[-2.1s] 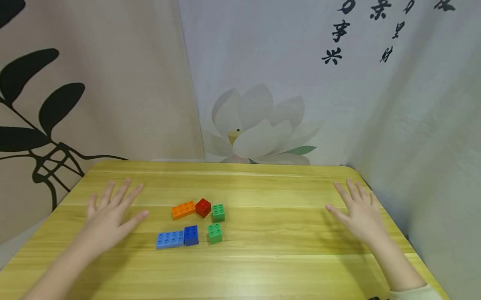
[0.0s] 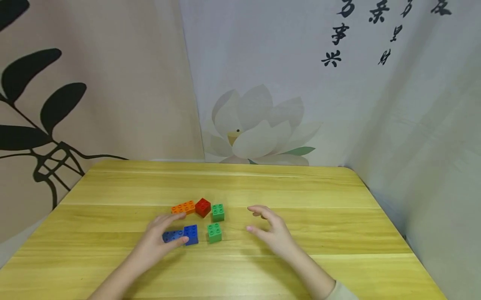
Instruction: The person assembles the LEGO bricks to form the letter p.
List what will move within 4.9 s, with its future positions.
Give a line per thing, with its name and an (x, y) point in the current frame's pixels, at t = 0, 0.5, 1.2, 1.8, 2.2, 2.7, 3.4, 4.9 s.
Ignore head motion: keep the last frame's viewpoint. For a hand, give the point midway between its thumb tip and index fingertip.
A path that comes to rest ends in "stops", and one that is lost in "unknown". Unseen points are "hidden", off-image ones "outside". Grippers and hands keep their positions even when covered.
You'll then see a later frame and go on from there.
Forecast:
green square brick: (215, 232) (215, 232) (215, 232) (213, 234) (214, 235) (225, 235) (244, 236) (263, 243)
dark blue square brick: (191, 235) (191, 235) (191, 235) (191, 234) (191, 233) (199, 230) (220, 230) (252, 233)
left hand: (183, 226) (185, 229) (184, 232) (185, 232) (184, 230) (192, 226) (213, 228) (246, 230)
right hand: (242, 218) (226, 227) (213, 230) (213, 231) (213, 232) (223, 234) (243, 235) (261, 242)

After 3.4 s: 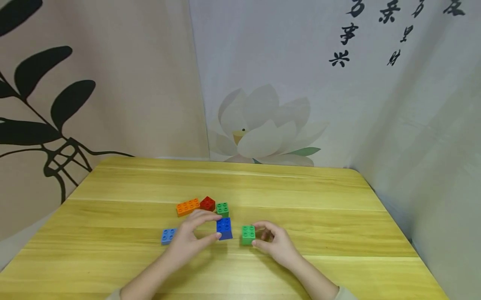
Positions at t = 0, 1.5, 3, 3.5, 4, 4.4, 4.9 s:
green square brick: (248, 235) (267, 242) (265, 246) stops
dark blue square brick: (224, 228) (257, 232) (268, 234) stops
left hand: (217, 226) (250, 229) (263, 232) stops
right hand: (247, 235) (265, 241) stops

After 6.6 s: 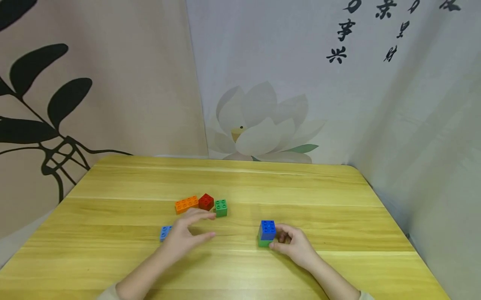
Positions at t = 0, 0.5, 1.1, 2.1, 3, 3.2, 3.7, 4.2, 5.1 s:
light blue long brick: (166, 232) (166, 232) (166, 232) (175, 233) (174, 232) (176, 231) (185, 232) (198, 236) (222, 234)
left hand: (212, 225) (192, 222) (172, 223) (166, 233) (165, 231) (167, 230) (176, 231) (190, 235) (213, 232)
right hand: (265, 238) (264, 237) (265, 237) (265, 237) (264, 237) (264, 236) (266, 234) (269, 230) (268, 228)

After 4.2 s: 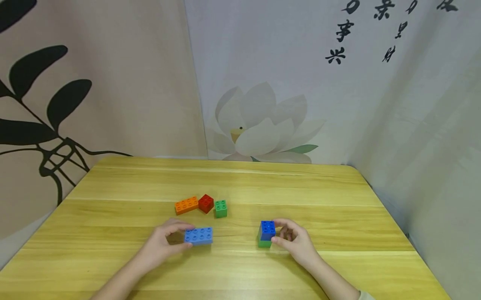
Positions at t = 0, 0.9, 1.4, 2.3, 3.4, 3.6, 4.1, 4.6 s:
light blue long brick: (198, 236) (222, 234) (234, 227) (263, 218) (275, 223) stops
left hand: (190, 236) (213, 233) (225, 227) (253, 220) (265, 222) stops

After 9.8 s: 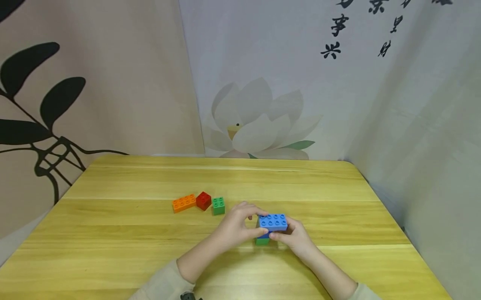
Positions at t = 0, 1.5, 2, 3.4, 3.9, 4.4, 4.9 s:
left hand: (265, 223) (234, 214) (214, 205) (201, 197) stops
right hand: (264, 227) (271, 222) (274, 222) (280, 222) stops

